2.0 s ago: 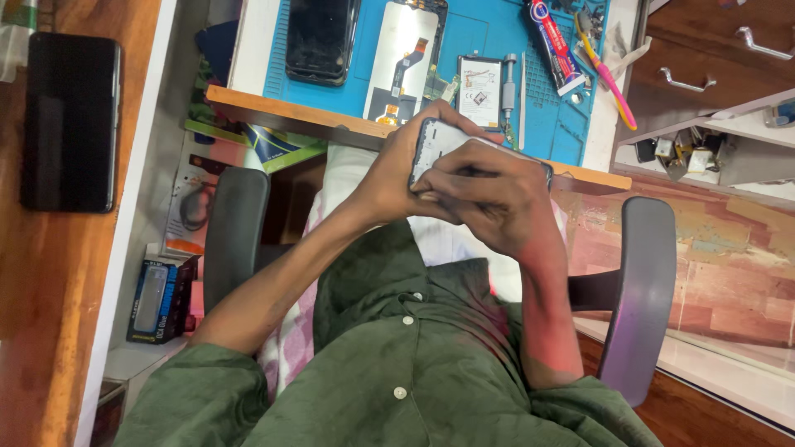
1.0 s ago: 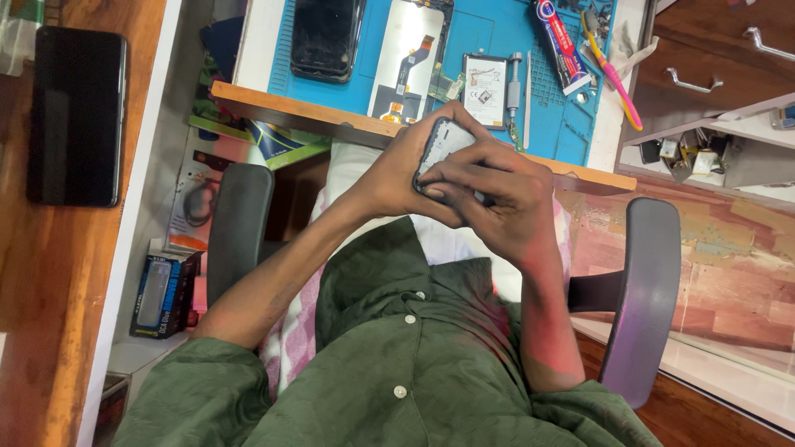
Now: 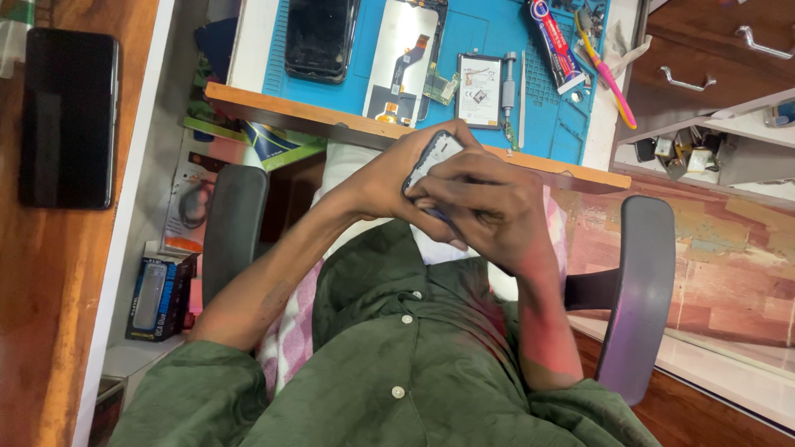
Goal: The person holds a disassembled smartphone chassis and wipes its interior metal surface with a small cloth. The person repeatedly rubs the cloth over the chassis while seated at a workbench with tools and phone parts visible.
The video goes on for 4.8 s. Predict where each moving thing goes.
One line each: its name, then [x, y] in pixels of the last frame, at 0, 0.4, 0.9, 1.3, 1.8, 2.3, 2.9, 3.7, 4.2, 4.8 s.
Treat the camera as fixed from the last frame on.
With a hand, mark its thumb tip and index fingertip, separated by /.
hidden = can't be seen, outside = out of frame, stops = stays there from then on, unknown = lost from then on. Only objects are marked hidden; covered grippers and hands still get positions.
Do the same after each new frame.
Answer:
left hand: [451, 240]/[474, 165] [452, 151]/[490, 110] [423, 100]/[489, 80] [423, 104]/[481, 81] [432, 110]/[483, 72] [428, 115]/[478, 94] [427, 116]/[483, 97] [431, 119]/[475, 85] [398, 85]/[473, 66] [395, 94]/[474, 84]
right hand: [438, 199]/[421, 187] [472, 131]/[476, 99] [470, 101]/[484, 77] [463, 104]/[476, 80] [460, 114]/[469, 95] [472, 110]/[482, 91] [472, 120]/[478, 105] [461, 110]/[465, 107] [695, 149]/[666, 144] [752, 151]/[738, 140]

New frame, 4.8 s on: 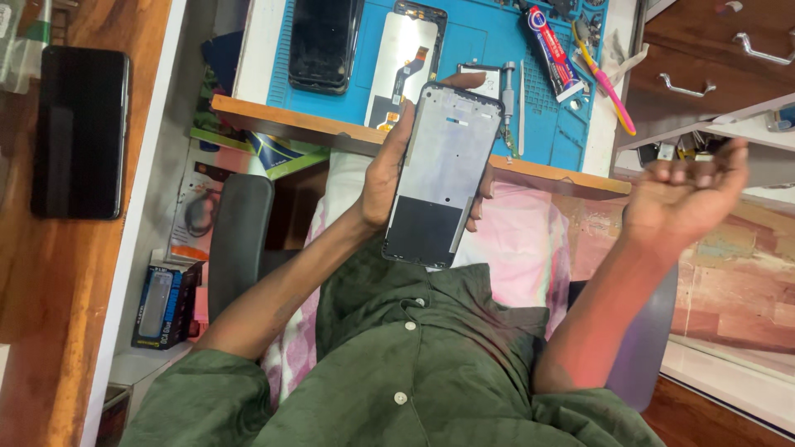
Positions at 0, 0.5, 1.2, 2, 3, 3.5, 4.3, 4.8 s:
silver and black phone chassis: [442, 175] [453, 178] [449, 184] [432, 187] [439, 184] stops
small dark cloth: hidden hidden [454, 112] [430, 131] [436, 106] [445, 110] [440, 117] [436, 116]
left hand: [393, 101]/[471, 90] [399, 105]/[487, 97] [419, 109]/[492, 108] [406, 116]/[474, 139] [415, 125]/[461, 111] [433, 150]/[453, 109] [423, 124]/[472, 118] [418, 125]/[465, 119]
right hand: [751, 153]/[737, 142] [562, 128]/[553, 131] [462, 125]/[475, 106] [434, 140]/[439, 121] [441, 115]/[449, 94] [452, 119]/[461, 97] [449, 128]/[452, 108] [444, 124]/[450, 104]

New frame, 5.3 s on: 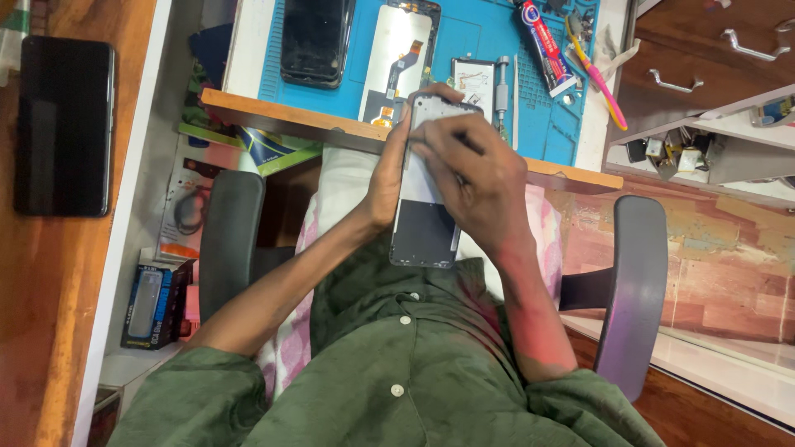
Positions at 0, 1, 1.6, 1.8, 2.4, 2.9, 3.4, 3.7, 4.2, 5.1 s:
silver and black phone chassis: [430, 181] [439, 186] [438, 189] [439, 189] [428, 186] [434, 186] [435, 189] [444, 189] [444, 192] [438, 188]
small dark cloth: [414, 138] [434, 120] [430, 122] [439, 115] [420, 135] [424, 128] [421, 145] [441, 135] [463, 127] [434, 132]
left hand: [400, 116]/[448, 108] [415, 116]/[469, 114] [416, 132]/[462, 131] [420, 123]/[467, 123] [413, 114]/[473, 125] [410, 121]/[464, 130] [408, 120]/[456, 123] [410, 114]/[472, 111] [419, 115]/[485, 127] [418, 108]/[469, 116]
right hand: [424, 145]/[427, 126] [446, 131]/[448, 112] [438, 126]/[443, 106] [449, 125]/[455, 105] [428, 143]/[434, 131] [431, 138]/[436, 117] [432, 154]/[430, 134] [448, 141]/[450, 124] [469, 136]/[469, 116] [446, 147]/[451, 123]

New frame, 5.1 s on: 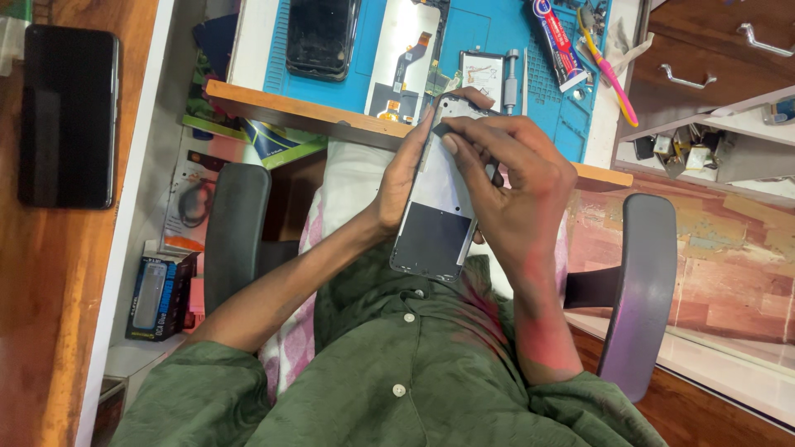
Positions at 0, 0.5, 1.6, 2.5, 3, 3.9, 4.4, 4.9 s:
small dark cloth: [441, 129] [435, 147] [429, 144] [435, 128] [430, 130] [443, 129] [438, 133] [448, 125]
left hand: [425, 105]/[476, 113] [423, 106]/[476, 107] [415, 109]/[466, 102] [416, 97]/[469, 98] [417, 102]/[470, 92] [416, 115]/[475, 110] [408, 122]/[464, 119] [420, 117]/[485, 123]
right hand: [452, 145]/[458, 121] [445, 163]/[445, 138] [439, 155]/[440, 133] [446, 138]/[449, 116] [438, 142]/[441, 119] [450, 137]/[453, 117] [450, 140]/[451, 120] [458, 136]/[457, 116]

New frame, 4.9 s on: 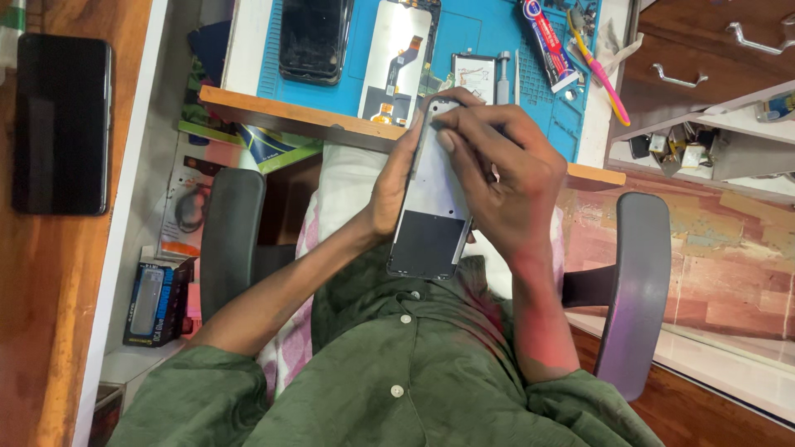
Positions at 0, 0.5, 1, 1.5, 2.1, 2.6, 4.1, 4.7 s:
silver and black phone chassis: [436, 187] [438, 185] [437, 187] [433, 189] [428, 172] [426, 172] [428, 180] [432, 182]
small dark cloth: [437, 124] [440, 118] [437, 116] [424, 127] [408, 138] [410, 117] [416, 130] [424, 123]
left hand: [410, 117]/[475, 122] [413, 117]/[474, 119] [413, 117]/[468, 118] [407, 118]/[459, 109] [393, 93]/[446, 93] [398, 95]/[455, 84] [401, 108]/[467, 110] [401, 104]/[462, 97]
right hand: [447, 135]/[445, 115] [448, 129]/[449, 110] [447, 128]/[450, 104] [429, 140]/[433, 122] [420, 153]/[417, 132] [418, 133]/[421, 113] [429, 134]/[431, 111] [434, 132]/[437, 111]

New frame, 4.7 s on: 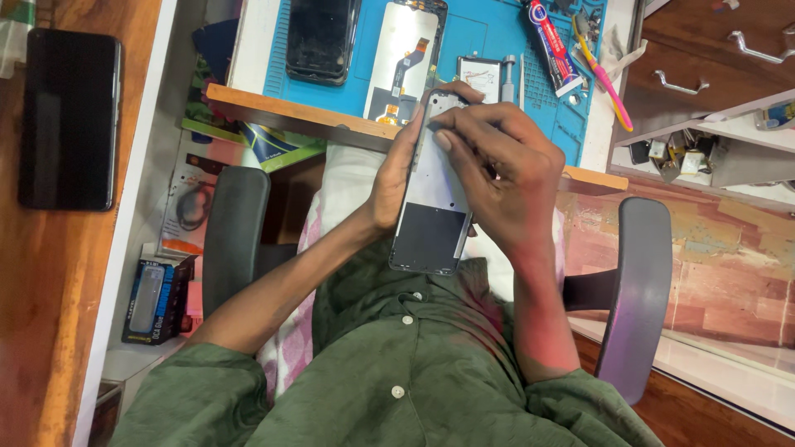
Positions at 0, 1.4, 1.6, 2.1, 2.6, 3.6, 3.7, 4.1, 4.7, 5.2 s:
silver and black phone chassis: [440, 184] [428, 172] [429, 168] [430, 166] [435, 173] [432, 174] [430, 171] [438, 178] [436, 180] [432, 181]
small dark cloth: [434, 125] [402, 152] [413, 124] [409, 133] [424, 115] [406, 149] [404, 153] [428, 118] [417, 131] [422, 120]
left hand: [410, 106]/[472, 100] [397, 93]/[448, 96] [397, 92]/[449, 90] [394, 91]/[446, 91] [408, 95]/[461, 93] [396, 94]/[453, 94] [397, 93]/[452, 94] [407, 107]/[468, 106] [403, 99]/[459, 93] [406, 103]/[464, 98]
right hand: [443, 135]/[447, 114] [416, 162]/[415, 140] [421, 136]/[425, 115] [418, 144]/[418, 124] [429, 132]/[436, 109] [418, 154]/[417, 136] [418, 160]/[418, 142] [436, 129]/[440, 107] [424, 143]/[426, 127] [427, 134]/[429, 114]

